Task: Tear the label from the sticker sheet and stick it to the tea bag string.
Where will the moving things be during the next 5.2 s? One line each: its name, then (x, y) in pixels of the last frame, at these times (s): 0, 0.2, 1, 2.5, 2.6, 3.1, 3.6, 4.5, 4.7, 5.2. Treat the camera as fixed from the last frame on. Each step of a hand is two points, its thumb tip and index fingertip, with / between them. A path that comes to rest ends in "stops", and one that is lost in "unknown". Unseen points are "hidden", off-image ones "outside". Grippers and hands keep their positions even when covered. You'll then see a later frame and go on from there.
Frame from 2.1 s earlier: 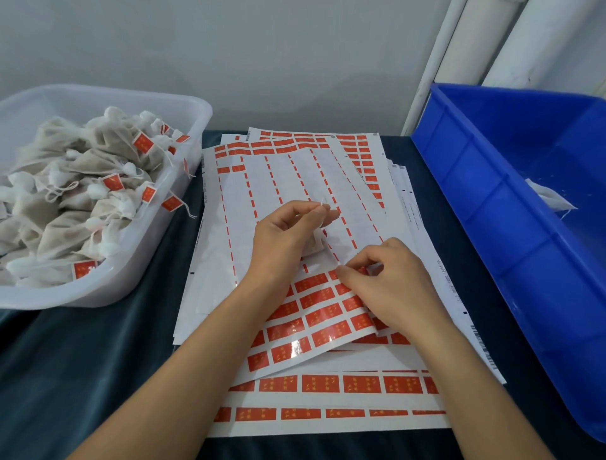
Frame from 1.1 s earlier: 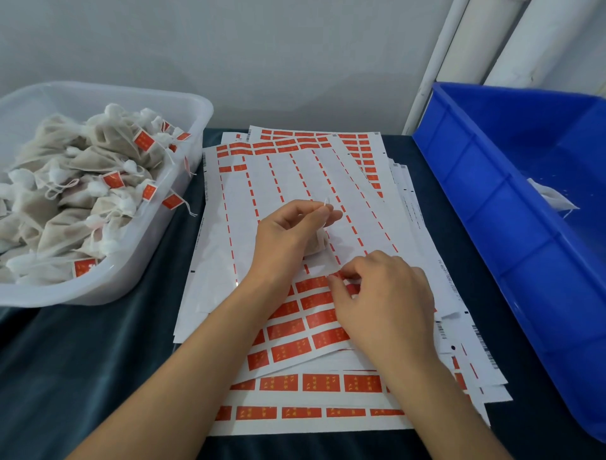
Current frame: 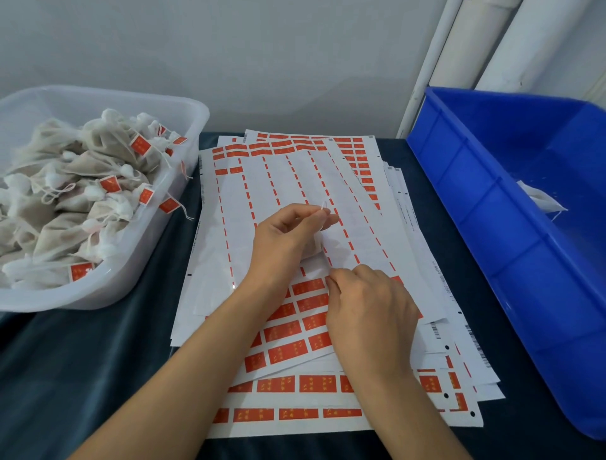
red sticker label: hidden hidden hidden (346, 213) (346, 213) (347, 216) (346, 209) (344, 223) (348, 227) (340, 223)
left hand: (320, 211)/(327, 214) (319, 211)/(328, 214) (317, 210)/(327, 214) (332, 208)/(341, 212) (333, 210)/(343, 213) (336, 211)/(352, 210) (339, 212)/(352, 222) (334, 216)/(344, 231) (339, 221)/(350, 236) (333, 215)/(344, 225)
right hand: (319, 302)/(335, 288) (318, 303)/(336, 285) (311, 303)/(325, 276) (355, 216)/(345, 214) (353, 216)/(344, 215) (353, 214)/(346, 215) (351, 216)/(354, 221) (360, 215)/(362, 209) (361, 216)/(364, 211) (367, 208)/(367, 203)

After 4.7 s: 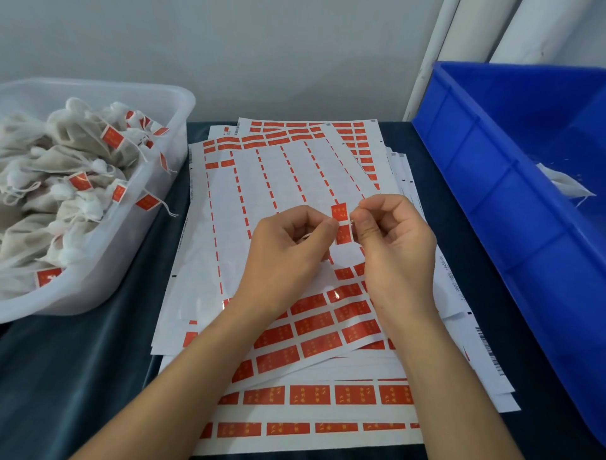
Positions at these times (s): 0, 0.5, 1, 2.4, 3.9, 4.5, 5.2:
red sticker label: (342, 222) (333, 218) (336, 213) (341, 233) (334, 229) (339, 227) (342, 238)
left hand: (332, 215)/(343, 233) (326, 210)/(337, 221) (330, 211)/(337, 216) (332, 221)/(338, 226) (323, 219)/(327, 230) (323, 218)/(330, 232) (331, 226)/(334, 233)
right hand: (357, 210)/(360, 204) (364, 200)/(363, 195) (344, 213)/(341, 215) (359, 206)/(351, 213) (344, 227)/(343, 206) (342, 228)/(343, 206) (345, 220)/(348, 204)

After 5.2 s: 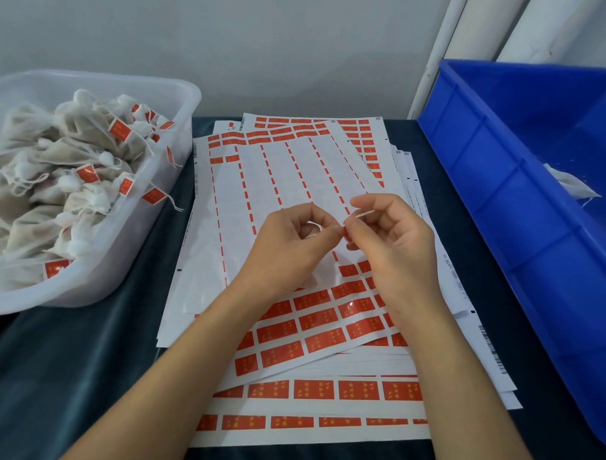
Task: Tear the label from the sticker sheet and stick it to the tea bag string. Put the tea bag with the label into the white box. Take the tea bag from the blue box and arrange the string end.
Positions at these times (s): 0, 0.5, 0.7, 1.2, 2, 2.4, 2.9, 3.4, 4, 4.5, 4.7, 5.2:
white tea bag with string: (308, 281) (310, 279) (310, 279) (311, 279) (311, 280) (314, 276) (284, 257) (60, 122) (49, 126) (40, 129) stops
red sticker label: (347, 234) (347, 237) (344, 230) (347, 231) (343, 234) (354, 220) (294, 237) (84, 89) (83, 120) (83, 140) stops
left hand: (336, 223)/(340, 229) (339, 223)/(341, 229) (347, 225)/(347, 236) (350, 230)/(349, 241) (333, 218)/(340, 226) (326, 226)/(330, 231) (293, 212)/(302, 215) (44, 62)/(62, 67) (79, 134)/(100, 111) (313, 217)/(315, 195) (323, 239)/(320, 203) (342, 251)/(333, 222)
right hand: (351, 217)/(354, 201) (351, 216)/(354, 202) (349, 218)/(352, 203) (354, 219)/(355, 202) (349, 218)/(352, 206) (367, 205)/(369, 198) (302, 240)/(309, 207) (251, 275)/(257, 229) (250, 273)/(254, 234) (327, 224)/(312, 211) (346, 210)/(332, 203) (596, 154)/(578, 153)

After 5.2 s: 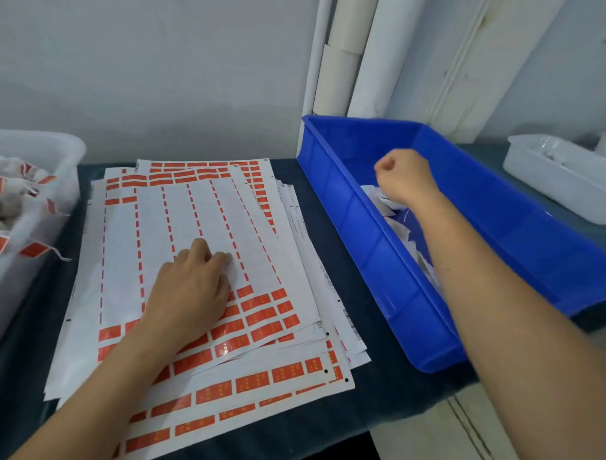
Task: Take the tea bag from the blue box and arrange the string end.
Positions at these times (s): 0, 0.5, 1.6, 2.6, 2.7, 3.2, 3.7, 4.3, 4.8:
white tea bag with string: (391, 201) (382, 196) (216, 255) (220, 262) (218, 265) (220, 248) (213, 252) (214, 268) (217, 271)
left hand: (235, 273)/(227, 250) (236, 271)/(226, 255) (204, 235)/(212, 248) (208, 235)/(215, 259) (209, 237)/(216, 261) (223, 239)/(231, 265) (224, 244)/(226, 260) (220, 248)/(230, 262) (218, 248)/(231, 265)
right hand: (392, 182)/(386, 182) (406, 201)/(400, 205) (215, 229)/(212, 218) (207, 210)/(201, 211) (210, 209)/(203, 212) (254, 182)/(244, 190) (269, 193)/(270, 184) (221, 237)/(215, 236) (227, 236)/(212, 230)

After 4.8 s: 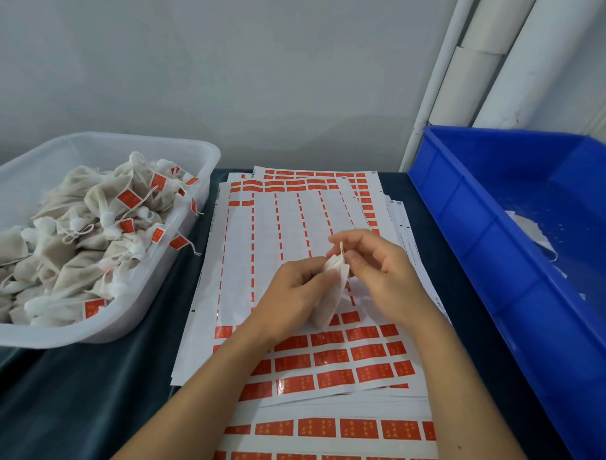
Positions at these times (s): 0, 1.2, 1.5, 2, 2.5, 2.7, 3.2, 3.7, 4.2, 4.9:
white tea bag with string: (330, 290) (338, 281) (324, 271) (314, 259) (320, 274) (321, 276) (323, 271) (310, 261) (308, 264) (312, 257)
left hand: (335, 265)/(343, 284) (337, 258)/(356, 280) (329, 254)/(343, 271) (323, 242)/(334, 262) (333, 267)/(336, 276) (335, 269)/(336, 273) (337, 263)/(339, 265) (319, 251)/(323, 256) (322, 258)/(324, 265) (319, 245)/(332, 265)
right hand: (343, 253)/(330, 245) (375, 226)/(368, 227) (364, 233)/(359, 231) (334, 253)/(334, 255) (332, 255)/(330, 257) (333, 256)/(332, 259) (336, 252)/(334, 253) (329, 259)/(324, 262) (326, 254)/(324, 251) (331, 258)/(328, 249)

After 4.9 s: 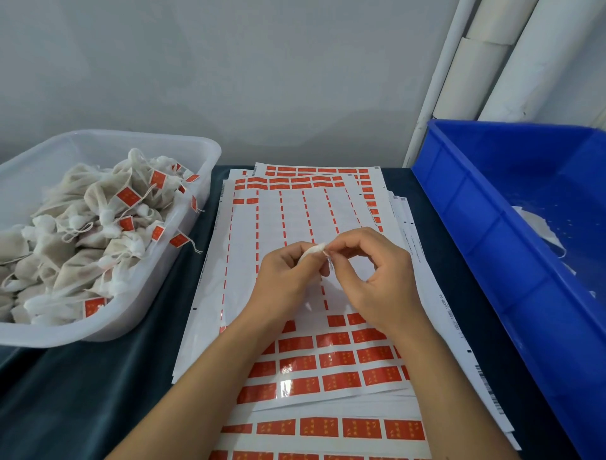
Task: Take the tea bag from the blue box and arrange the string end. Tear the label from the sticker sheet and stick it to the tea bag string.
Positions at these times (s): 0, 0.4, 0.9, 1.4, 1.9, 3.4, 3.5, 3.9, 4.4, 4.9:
white tea bag with string: (313, 254) (314, 256) (327, 260) (317, 269) (307, 266) hidden hidden (309, 275) stops
left hand: (321, 243)/(334, 263) (320, 247)/(334, 262) (320, 246)/(323, 250) (316, 256)/(332, 261) (303, 253)/(319, 247) (297, 247)/(309, 253) (299, 246)/(310, 252) (297, 244)/(306, 247) stops
right hand: (333, 255)/(330, 246) (328, 264)/(331, 252) (339, 248)/(342, 246) (352, 243)/(358, 241) (335, 262)/(337, 254) (321, 315)/(346, 312) (320, 313)/(344, 311) (321, 311)/(343, 313) (329, 311)/(345, 310) (333, 309)/(345, 308)

